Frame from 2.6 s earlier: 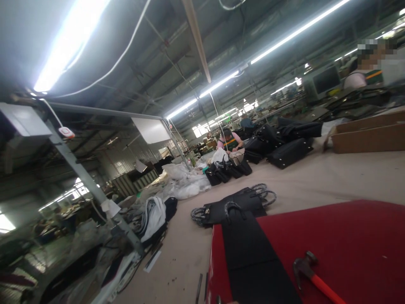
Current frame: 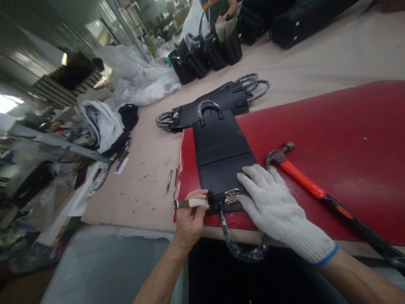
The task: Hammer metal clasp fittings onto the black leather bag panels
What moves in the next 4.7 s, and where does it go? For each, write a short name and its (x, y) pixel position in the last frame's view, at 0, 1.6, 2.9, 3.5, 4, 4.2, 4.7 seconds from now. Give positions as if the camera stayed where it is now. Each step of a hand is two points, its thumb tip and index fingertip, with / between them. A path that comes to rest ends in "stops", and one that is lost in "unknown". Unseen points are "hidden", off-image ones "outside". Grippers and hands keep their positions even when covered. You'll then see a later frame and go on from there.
claw hammer with orange and black handle: (320, 194) (254, 233) hidden (338, 179) stops
two-pronged metal punch with white tape: (192, 203) (209, 193) hidden (202, 199) (205, 194) (200, 194) (218, 194)
right hand: (242, 192)/(239, 176) (252, 236)/(271, 247) unknown

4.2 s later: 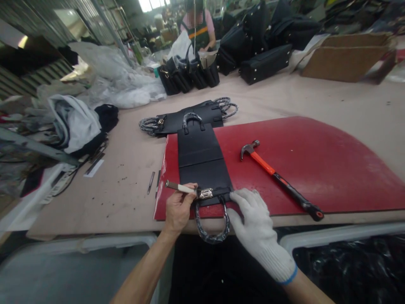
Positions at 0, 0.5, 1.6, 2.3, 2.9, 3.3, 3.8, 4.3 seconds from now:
black leather bag panel with handles: (202, 161) (202, 161) (204, 173) (202, 171) (204, 173) (203, 173) (200, 171) (200, 170)
two-pronged metal punch with white tape: (183, 188) (198, 185) (203, 180) (200, 179) (202, 180) (205, 183) (213, 184) (221, 195)
left hand: (195, 190)/(196, 186) (205, 192)/(206, 189) (215, 192)/(216, 190) (212, 192)/(213, 190) (214, 191)/(215, 189) (216, 195)/(218, 191) (219, 194)/(222, 191) (223, 200)/(226, 197)
right hand: (231, 206)/(230, 196) (239, 209)/(234, 210) (221, 213)/(218, 213) (219, 210)/(215, 210) (220, 215)/(218, 220) (221, 213)/(219, 218) (221, 209)/(219, 215) (225, 227)/(225, 235)

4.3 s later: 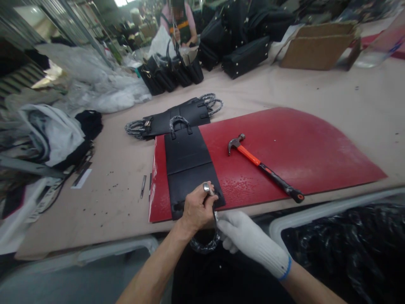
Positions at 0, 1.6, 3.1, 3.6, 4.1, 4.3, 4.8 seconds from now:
claw hammer with orange and black handle: (261, 165) (308, 199) (266, 168) stops
two-pronged metal punch with white tape: (208, 190) (214, 190) hidden (129, 200) stops
right hand: (217, 219)/(217, 226) (280, 206)/(287, 207) (220, 200)/(210, 184) (215, 196)/(208, 189) (206, 196)/(206, 198) (210, 200)/(206, 199) (218, 204)/(209, 206)

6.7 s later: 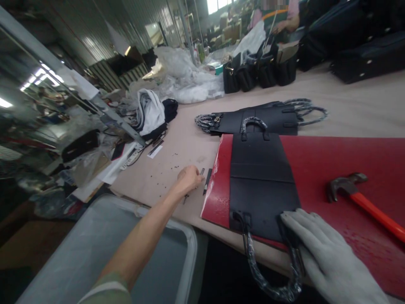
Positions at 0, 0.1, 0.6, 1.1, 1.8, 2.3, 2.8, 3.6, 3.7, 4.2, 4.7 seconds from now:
flat dark steel chisel: (208, 179) (208, 179) (208, 179) (205, 179) (214, 194) (209, 198) (217, 200) (219, 198) (216, 197) (224, 201) (242, 208)
left hand: (201, 176)/(198, 178) (202, 178)/(199, 180) (207, 183)/(203, 184) (207, 185)/(203, 183) (220, 197)/(214, 192) (214, 200)/(206, 193) (222, 202)/(214, 195) (229, 202)/(224, 198) (226, 199)/(217, 194) (232, 203)/(224, 196) (252, 215)/(251, 211)

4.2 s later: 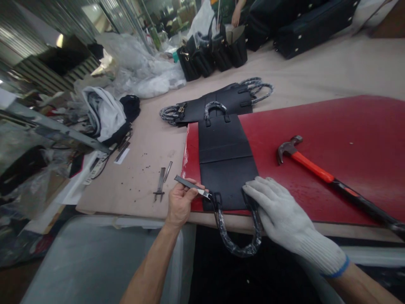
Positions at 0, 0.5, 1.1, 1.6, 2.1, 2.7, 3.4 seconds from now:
claw hammer with orange and black handle: (332, 180) (332, 180) (332, 180) (332, 180) (332, 180) (334, 187) (322, 227)
flat dark steel chisel: (192, 187) (211, 189) (212, 190) (212, 190) (214, 192) (220, 191) (226, 191)
left hand: (198, 186)/(194, 182) (219, 192)/(219, 189) (220, 193)/(219, 189) (220, 192)/(219, 189) (221, 193)/(224, 192) (225, 194)/(227, 193) (228, 195)/(231, 192)
right hand: (263, 206)/(244, 189) (263, 206)/(244, 190) (263, 208)/(244, 190) (264, 207)/(244, 189) (271, 206)/(256, 187) (324, 187)/(323, 172) (296, 210)/(305, 229)

